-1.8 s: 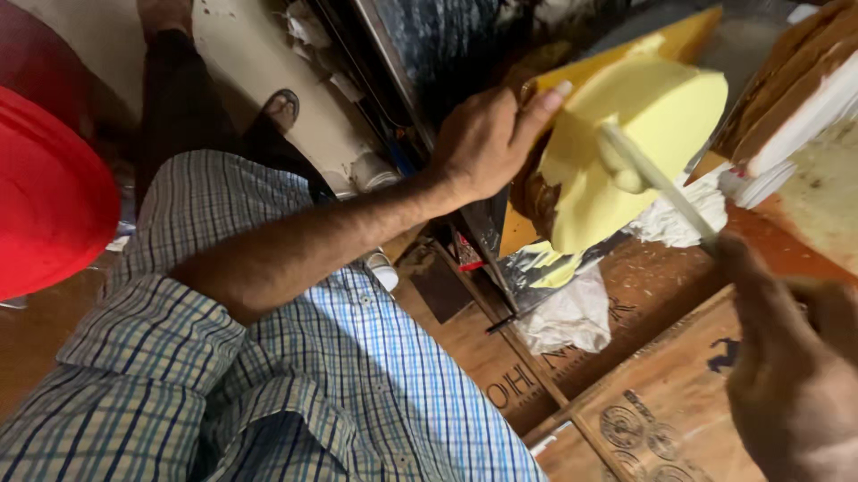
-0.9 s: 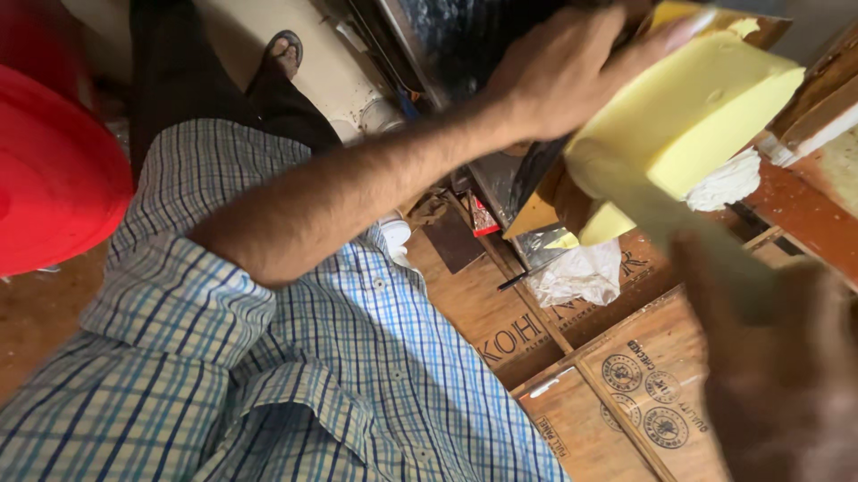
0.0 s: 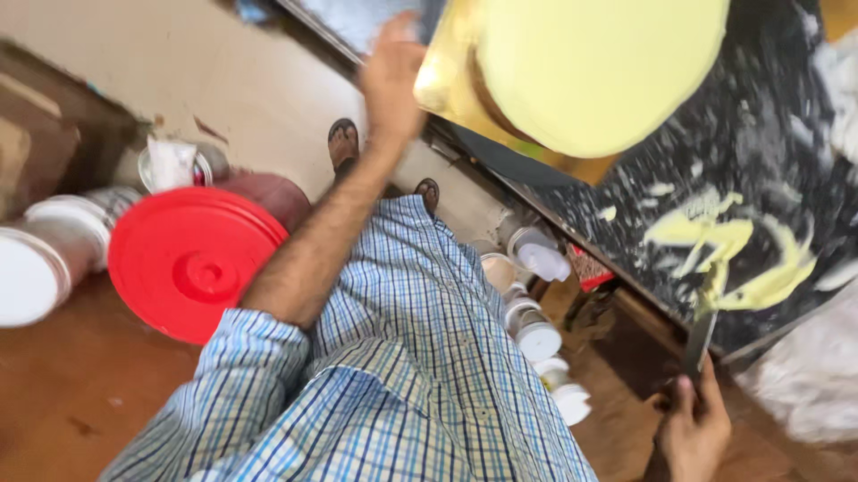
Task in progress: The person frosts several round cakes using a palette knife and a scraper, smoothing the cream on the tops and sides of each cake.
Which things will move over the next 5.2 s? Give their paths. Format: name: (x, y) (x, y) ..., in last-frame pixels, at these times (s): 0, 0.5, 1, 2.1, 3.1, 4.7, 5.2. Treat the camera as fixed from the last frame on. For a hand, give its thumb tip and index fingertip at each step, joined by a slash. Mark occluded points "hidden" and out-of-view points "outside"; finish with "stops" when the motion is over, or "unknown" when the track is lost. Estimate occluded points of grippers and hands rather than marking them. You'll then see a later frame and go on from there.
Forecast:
round yellow-frosted cake on gold board: (590, 54) (492, 53) (494, 65) outside outside outside (520, 3)
blue-handled palette knife: (698, 341) (688, 272) (683, 274) outside (541, 17) (709, 303) (599, 287)
dark round cake turntable: (536, 120) (475, 98) (477, 106) outside (502, 22) (487, 32) (512, 52)
left hand: (416, 44)/(414, 14) (382, 78)/(395, 62) (414, 89)/(415, 56) (432, 38)/(435, 15) outside outside outside
right hand: (682, 378)/(702, 352) (670, 293)/(685, 280) (660, 300)/(679, 277) outside (559, 29)/(536, 24) (687, 317)/(712, 308) (597, 309)/(593, 296)

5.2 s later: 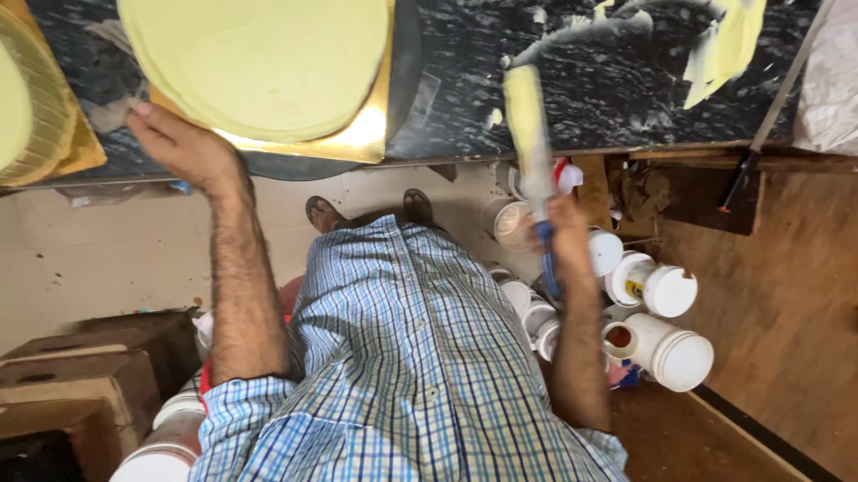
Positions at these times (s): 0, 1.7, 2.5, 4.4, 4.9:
round yellow-frosted cake on gold board: (257, 47) (224, 27) (186, 33) outside hidden
blue-handled palette knife: (538, 181) (578, 150) outside (667, 41) (742, 121)
dark round cake turntable: (288, 80) (237, 134) (184, 51) (322, 86) hidden
left hand: (139, 109)/(167, 103) (74, 104)/(98, 84) (195, 93)/(219, 83) (161, 8)/(184, 18) unknown
right hand: (548, 201)/(541, 191) (597, 210)/(592, 142) outside (664, 123)/(689, 68) (725, 175)/(745, 144)

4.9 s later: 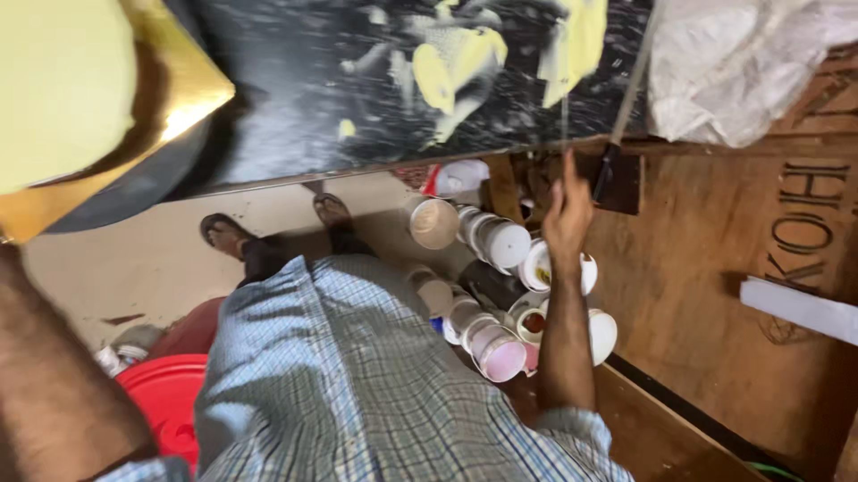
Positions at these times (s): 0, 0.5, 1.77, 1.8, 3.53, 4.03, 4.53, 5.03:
round yellow-frosted cake on gold board: hidden hidden (6, 77) (18, 86) outside outside (58, 30) outside
blue-handled palette knife: (564, 134) (530, 124) (517, 103) (516, 114) outside outside (497, 113) (485, 105)
dark round cake turntable: hidden hidden (61, 105) (69, 112) outside outside (82, 121) (16, 81)
right hand: (558, 184)/(568, 156) (525, 150)/(537, 122) (524, 142)/(530, 114) (524, 147)/(527, 119) outside outside (492, 152)/(502, 121) (504, 139)/(503, 120)

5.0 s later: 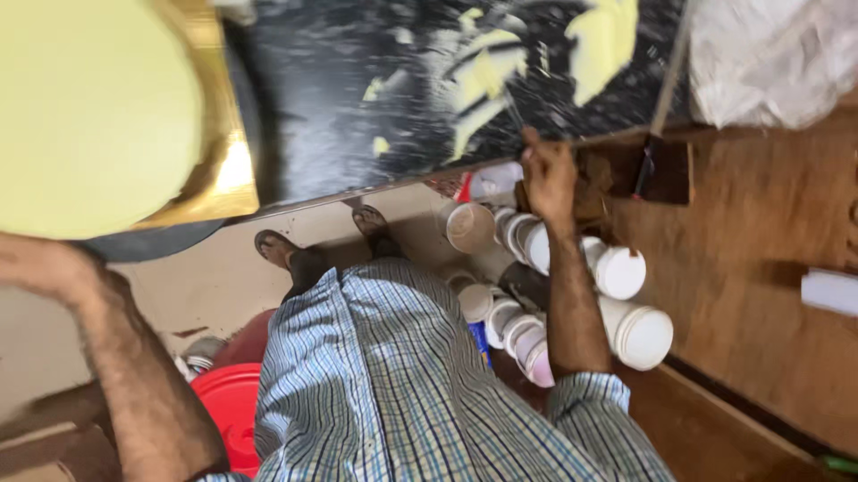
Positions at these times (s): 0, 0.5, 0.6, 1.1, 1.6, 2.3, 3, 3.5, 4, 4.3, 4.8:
round yellow-frosted cake on gold board: (87, 107) (66, 106) (73, 116) (106, 160) (138, 89) outside outside outside (57, 104) (105, 91) (74, 114)
blue-handled palette knife: (519, 120) (550, 132) (497, 138) (518, 138) (416, 183) outside outside outside (159, 217) (407, 170) (582, 138)
dark round cake turntable: (121, 134) (101, 128) (110, 142) (140, 181) (163, 154) outside outside (3, 147) (95, 156) (145, 161) (119, 127)
left hand: outside/(24, 191) outside/(31, 209) outside/(30, 207) (11, 251)/(41, 207) (102, 213)/(124, 210) (26, 190)/(28, 171) outside outside unknown
right hand: (539, 151)/(537, 134) (536, 152)/(541, 130) (496, 174)/(499, 143) (536, 176)/(530, 150) (426, 212)/(415, 166) outside outside outside (112, 218)/(88, 176) (504, 194)/(518, 117) (577, 193)/(593, 160)

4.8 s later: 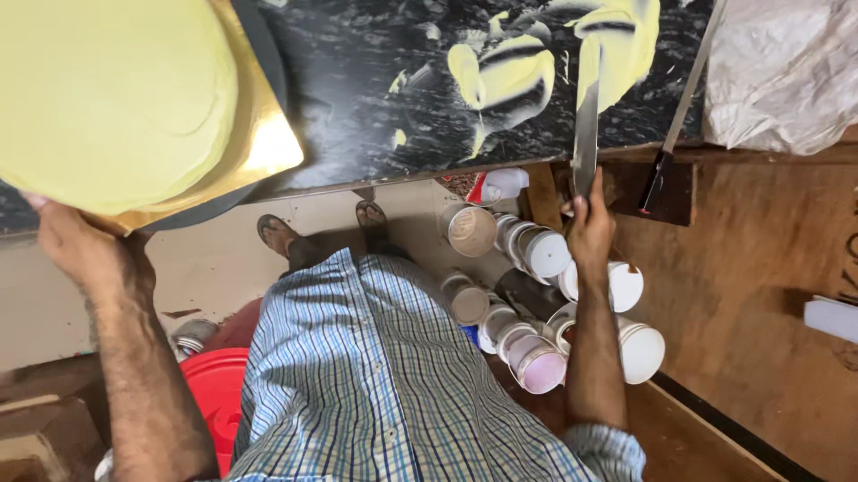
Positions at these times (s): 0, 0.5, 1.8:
round yellow-frosted cake on gold board: (107, 91) (76, 61) (113, 113)
blue-handled palette knife: (585, 150) (455, 160) (427, 202)
dark round cake turntable: (147, 107) (129, 85) (155, 124)
left hand: (34, 198)/(78, 169) (26, 193)/(67, 163) (57, 206)/(89, 191)
right hand: (576, 202)/(594, 172) (481, 205)/(478, 179) (460, 238)/(459, 215)

